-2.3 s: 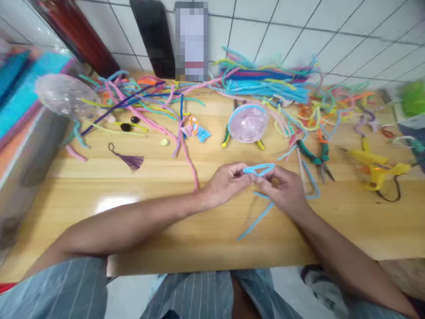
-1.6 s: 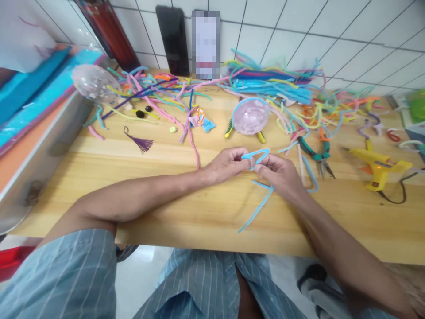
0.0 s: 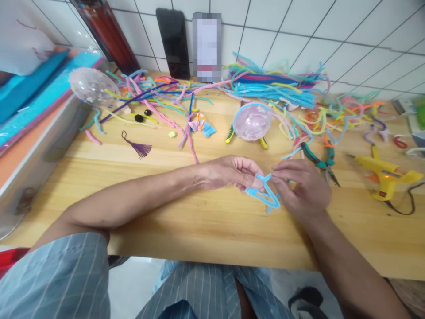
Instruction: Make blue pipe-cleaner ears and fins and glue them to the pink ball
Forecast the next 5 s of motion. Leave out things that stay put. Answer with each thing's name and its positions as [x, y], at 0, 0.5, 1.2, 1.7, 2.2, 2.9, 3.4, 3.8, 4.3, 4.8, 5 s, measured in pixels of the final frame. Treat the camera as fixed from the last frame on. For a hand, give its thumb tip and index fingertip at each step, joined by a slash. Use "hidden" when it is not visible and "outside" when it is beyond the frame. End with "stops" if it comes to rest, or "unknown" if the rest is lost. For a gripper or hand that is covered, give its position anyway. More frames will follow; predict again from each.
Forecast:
blue pipe-cleaner fin: [264, 191] [267, 188] [271, 181] [270, 181] [269, 179] [263, 169] [263, 169] [269, 168] [264, 168] [264, 166] [261, 162]
left hand: [269, 189]/[262, 182] [275, 188]/[261, 179] [276, 182]/[261, 172] [276, 180]/[264, 172] [273, 173]/[261, 173] [268, 160]/[254, 164] [267, 162]/[252, 165] [272, 172]/[258, 168] [272, 169]/[253, 170] [271, 174]/[254, 172] [269, 169]/[251, 170]
right hand: [270, 174]/[268, 176] [270, 172]/[268, 173] [263, 179]/[264, 177] [260, 180]/[265, 177] [261, 183]/[265, 179] [254, 178]/[256, 174] [251, 176]/[253, 174] [256, 173]/[258, 174] [255, 175]/[256, 174] [256, 174]/[260, 179] [262, 171]/[263, 172]

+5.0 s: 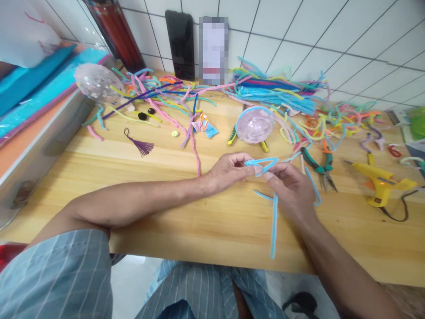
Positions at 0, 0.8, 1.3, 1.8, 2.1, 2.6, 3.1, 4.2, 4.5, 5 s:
blue pipe-cleaner fin: [262, 165] [263, 166] [266, 168] [264, 186] [265, 190] [266, 191] [269, 188] [268, 176] [266, 170] [264, 167]
left hand: [271, 172]/[253, 172] [271, 175]/[254, 174] [272, 177]/[258, 173] [272, 179]/[265, 182] [268, 184]/[265, 182] [271, 182]/[262, 183] [271, 185]/[262, 178] [276, 177]/[259, 170] [273, 168]/[257, 166] [271, 165]/[253, 162]
right hand: [263, 173]/[264, 174] [261, 175]/[265, 180] [261, 174]/[265, 181] [268, 179]/[263, 181] [269, 179]/[262, 180] [269, 176]/[265, 177] [271, 174]/[267, 174] [263, 180]/[264, 169] [260, 177]/[269, 169] [257, 179]/[264, 173]

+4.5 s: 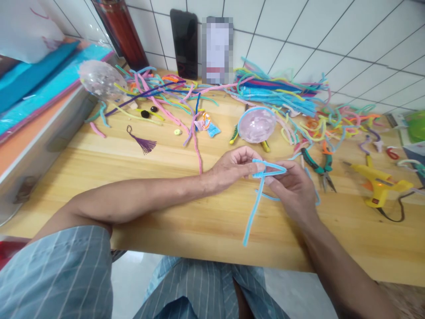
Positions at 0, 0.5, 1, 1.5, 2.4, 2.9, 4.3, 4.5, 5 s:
blue pipe-cleaner fin: [268, 169] [266, 166] [263, 167] [265, 169] [263, 177] [262, 176] [268, 180] [269, 179] [267, 183]
left hand: [276, 167]/[259, 165] [273, 164]/[255, 161] [273, 167]/[255, 162] [270, 172]/[257, 165] [274, 190]/[262, 180] [274, 189]/[257, 181] [276, 190]/[261, 182] stops
right hand: [262, 176]/[270, 169] [258, 178]/[265, 172] [258, 181]/[259, 174] [263, 176]/[263, 175] [262, 171]/[270, 176] [260, 176]/[266, 179] [271, 173]/[267, 172] [271, 173]/[267, 173] [273, 173]/[269, 175]

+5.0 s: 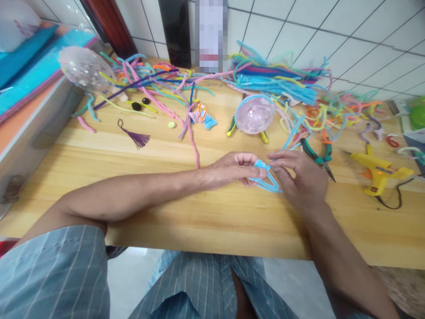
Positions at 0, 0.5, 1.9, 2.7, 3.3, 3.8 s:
blue pipe-cleaner fin: [266, 175] [265, 174] [271, 168] [271, 166] [267, 162] [262, 160]
left hand: [275, 178]/[260, 173] [277, 178]/[261, 174] [283, 173]/[264, 169] [278, 172]/[268, 164] [276, 159]/[262, 160] [274, 158]/[256, 158]
right hand: [272, 164]/[267, 166] [276, 164]/[273, 165] [273, 170]/[270, 168] [265, 172]/[268, 170] [261, 174]/[265, 165] [258, 170]/[260, 169]

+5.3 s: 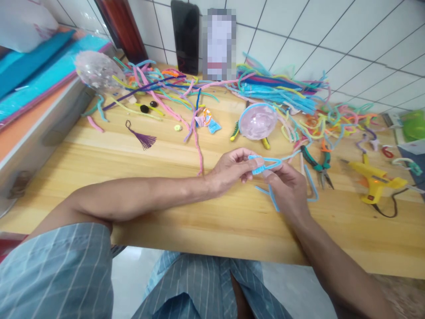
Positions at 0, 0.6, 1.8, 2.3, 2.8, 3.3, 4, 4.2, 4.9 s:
blue pipe-cleaner fin: [264, 165] [264, 167] [261, 160] [260, 160] [259, 163] [264, 171] [264, 172] [262, 172] [266, 178]
left hand: [274, 161]/[257, 162] [274, 167]/[260, 167] [266, 163]/[260, 164] [265, 162]/[260, 163] [263, 167]/[255, 169] [268, 178]/[259, 182] [270, 180]/[259, 183] [273, 188]/[259, 184] [268, 187]/[262, 188]
right hand: [262, 172]/[266, 178] [261, 172]/[266, 180] [273, 168]/[269, 170] [266, 170]/[261, 171] [264, 174]/[259, 173] [263, 178]/[268, 175] [263, 171]/[272, 171] [265, 170]/[272, 173] [268, 167]/[274, 173]

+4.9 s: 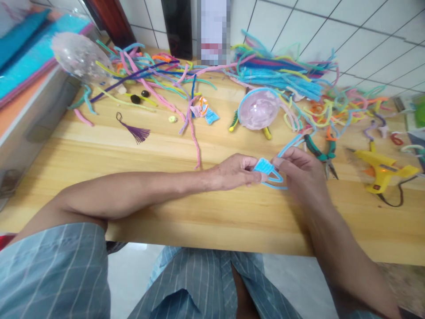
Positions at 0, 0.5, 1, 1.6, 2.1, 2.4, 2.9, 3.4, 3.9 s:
blue pipe-cleaner fin: [268, 170] [268, 173] [264, 157] [268, 162] [269, 170] [272, 171] [271, 163] [272, 163] [269, 160]
left hand: [270, 180]/[263, 180] [279, 182]/[262, 174] [268, 154]/[261, 156] [277, 163]/[263, 164] [284, 174]/[260, 173] [290, 175]/[268, 172] [287, 164]/[270, 165] [284, 164]/[274, 163] [283, 158]/[269, 160]
right hand: [270, 159]/[276, 164] [263, 164]/[274, 167] [259, 166]/[262, 166] [259, 168]/[266, 175] [280, 161]/[272, 157] [277, 161]/[272, 161] [272, 166]/[271, 167] [265, 168]/[271, 165] [263, 167]/[271, 164]

